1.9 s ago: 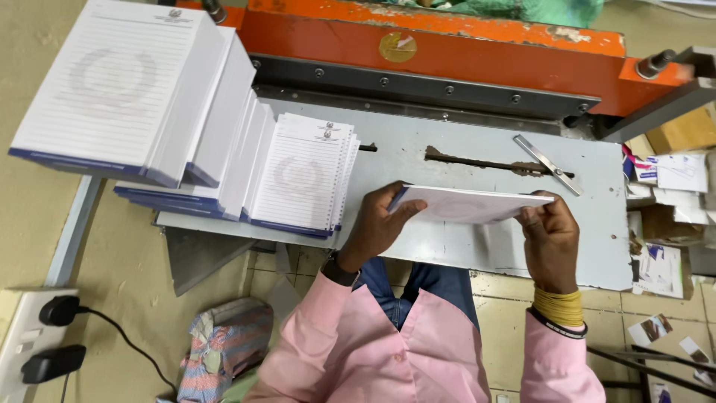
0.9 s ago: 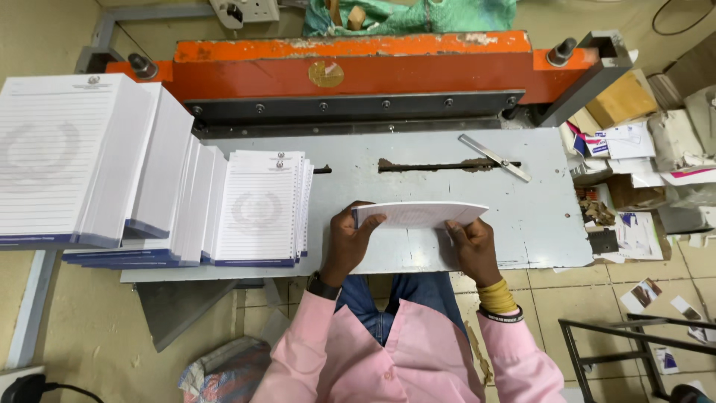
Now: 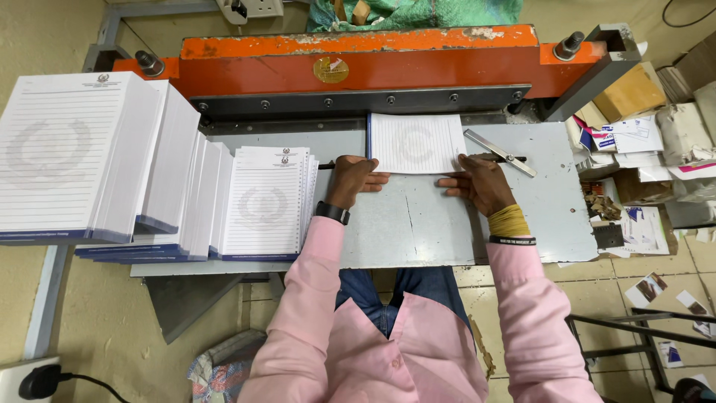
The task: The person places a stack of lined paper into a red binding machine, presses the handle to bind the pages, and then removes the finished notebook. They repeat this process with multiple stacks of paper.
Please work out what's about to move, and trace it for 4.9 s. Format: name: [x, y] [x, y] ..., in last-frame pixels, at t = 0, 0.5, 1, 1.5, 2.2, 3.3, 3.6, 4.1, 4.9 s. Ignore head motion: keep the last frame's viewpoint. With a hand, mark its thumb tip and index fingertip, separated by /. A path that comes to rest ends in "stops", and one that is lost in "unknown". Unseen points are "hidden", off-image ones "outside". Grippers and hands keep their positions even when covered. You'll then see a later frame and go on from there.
stack of lined paper: [415, 143] [414, 138] [417, 138] [418, 137] [419, 139] [266, 198] [267, 203] stops
stack of lined paper: [56, 151] [56, 151] [56, 151] [56, 151] [56, 151] [56, 151] [58, 142] [37, 118] [417, 223]
left hand: [376, 161]/[373, 165] [377, 155]/[374, 159] [379, 153]/[376, 157] [381, 154]/[377, 157] [381, 154]/[377, 157] [229, 281]/[219, 271] [305, 270]/[309, 267] [323, 252]/[324, 244] [376, 220]/[383, 212]
right hand: [459, 155]/[456, 165] [457, 155]/[448, 162] [460, 155]/[449, 159] [460, 155]/[450, 159] [461, 155]/[452, 159] [277, 183]/[300, 210] [49, 250]/[70, 195] [67, 118]/[84, 136] [438, 208]/[473, 176]

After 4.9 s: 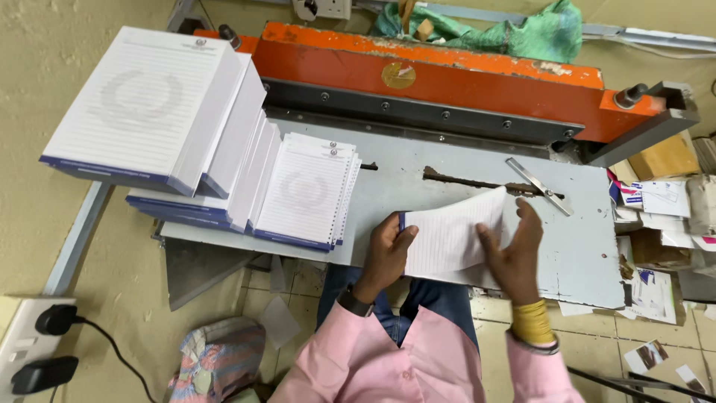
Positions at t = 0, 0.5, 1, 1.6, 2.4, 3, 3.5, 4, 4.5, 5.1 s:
stack of lined paper: [453, 237] [465, 229] [465, 229] [460, 173] [467, 153] [467, 153] [469, 153] [469, 153] [470, 152] [473, 173]
left hand: [414, 225]/[422, 219] [425, 218]/[426, 213] [427, 218]/[426, 215] [411, 179]/[413, 183] [427, 152]/[419, 152] [427, 152]/[418, 153] [430, 151]/[420, 152] [431, 152]/[419, 153] [431, 152]/[422, 152] [422, 180]/[428, 181]
right hand: [480, 226]/[521, 202] [508, 238]/[504, 230] [495, 243]/[494, 236] [493, 182]/[489, 182] [507, 178]/[499, 181] [510, 178]/[500, 180] [511, 178]/[502, 179] [512, 178]/[501, 179] [511, 177]/[501, 179] [522, 218]/[511, 205]

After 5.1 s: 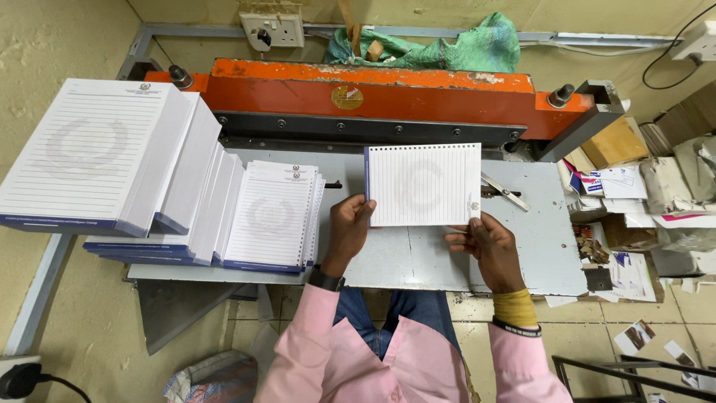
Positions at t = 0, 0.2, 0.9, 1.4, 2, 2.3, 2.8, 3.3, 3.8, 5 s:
stack of lined paper: [423, 185] [425, 194] [279, 212] [274, 216] stops
stack of lined paper: [86, 149] [86, 149] [86, 149] [79, 143] [225, 23] [419, 225] [420, 238] [420, 238] [438, 224] [440, 242]
left hand: [374, 198]/[381, 198] [369, 204]/[378, 204] [248, 270]/[258, 252] [307, 272]/[304, 254] [308, 266]/[316, 258] [363, 253]/[362, 235] [367, 226]/[369, 225] [389, 236]/[384, 225] [403, 234]/[400, 228] [414, 224]/[385, 185]
right hand: [475, 221]/[464, 210] [479, 238]/[467, 224] [309, 216]/[304, 222] [89, 200]/[86, 195] [323, 30]/[319, 39] [390, 260]/[386, 257] [467, 238]/[459, 226] [457, 243]/[457, 237] [466, 235]/[464, 219] [491, 234]/[488, 231]

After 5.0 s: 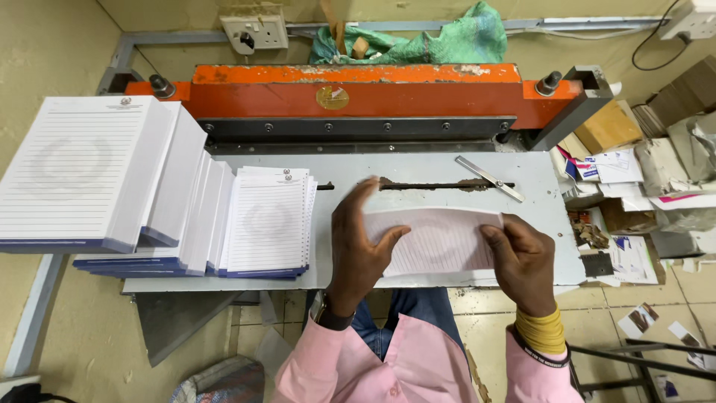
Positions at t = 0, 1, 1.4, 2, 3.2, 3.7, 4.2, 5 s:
stack of lined paper: [434, 241] [428, 235] [411, 186] [414, 165] [413, 164] [415, 164] [417, 197] [262, 220]
left hand: [407, 224]/[375, 186] [387, 230]/[385, 231] [376, 204]/[377, 210] [383, 175]/[376, 180] [384, 173]/[377, 178] [384, 176]/[376, 179] [370, 224]/[373, 230] [243, 267]/[252, 248]
right hand: [486, 230]/[482, 227] [465, 248]/[462, 247] [448, 194]/[445, 192] [453, 183]/[446, 188] [452, 182]/[445, 186] [453, 183]/[444, 186] [479, 229]/[455, 230] [305, 226]/[300, 233]

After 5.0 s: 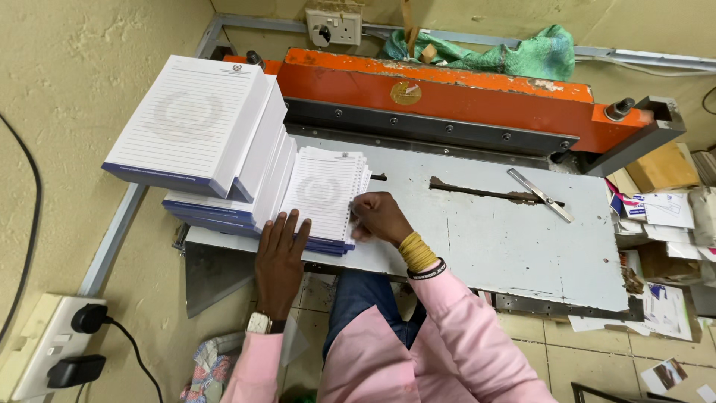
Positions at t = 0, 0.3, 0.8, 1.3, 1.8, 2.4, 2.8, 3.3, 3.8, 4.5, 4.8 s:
stack of lined paper: [321, 196] [336, 187] stops
stack of lined paper: [187, 115] [187, 115] [179, 109] [359, 107] [442, 242] [467, 233] [462, 240] [480, 232] [480, 235] [490, 233] [481, 236]
left hand: [294, 237]/[307, 221] [330, 246]/[339, 237] [339, 247]/[349, 245] [369, 243]/[377, 230] [425, 233]/[412, 249] [435, 224]/[427, 219] [426, 231]/[424, 230] [458, 214]/[460, 218] [449, 229]/[453, 226] [432, 218]/[436, 217] [438, 224]/[441, 222]
right hand: [355, 209]/[349, 216] [191, 167]/[205, 143] [185, 155]/[183, 147] [460, 136]/[449, 143] [488, 233]/[483, 225] [507, 239]/[507, 235] [492, 260]/[493, 262] [506, 236]/[497, 231] [486, 258]/[483, 251] [528, 246]/[527, 248] [518, 251]/[514, 246]

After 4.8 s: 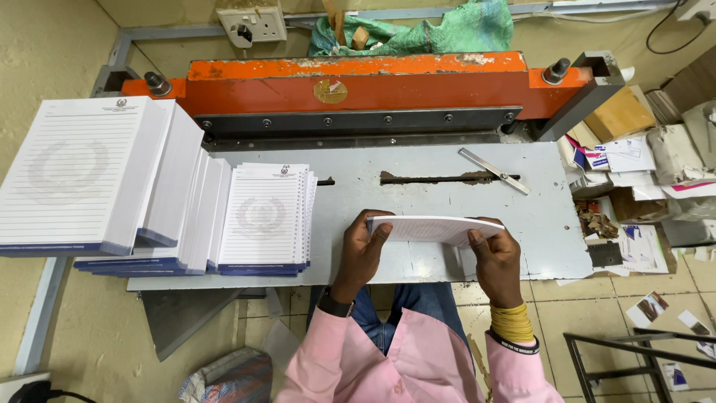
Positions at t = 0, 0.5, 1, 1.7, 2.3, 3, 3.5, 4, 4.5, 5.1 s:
stack of lined paper: [434, 229] [433, 215] [413, 160] [412, 156] [415, 156] [417, 155] [393, 223] [257, 219] [265, 188] [265, 188]
stack of lined paper: [67, 172] [67, 172] [67, 172] [67, 172] [67, 172] [67, 172] [67, 172] [67, 172] [59, 156] [55, 157]
left hand: [387, 225]/[391, 221] [393, 229]/[390, 230] [378, 177]/[373, 180] [376, 168]/[372, 171] [380, 168]/[376, 170] [380, 169]/[375, 171] [338, 247]/[349, 233] [251, 293]/[255, 280] [327, 274]/[323, 278] [315, 282]/[313, 274]
right hand: [477, 234]/[473, 230] [470, 234]/[464, 232] [449, 167]/[446, 172] [453, 173]/[445, 181] [456, 174]/[449, 179] [455, 173]/[447, 177] [436, 212]/[402, 213] [253, 192]/[288, 222] [85, 204]/[83, 208] [93, 200]/[89, 195]

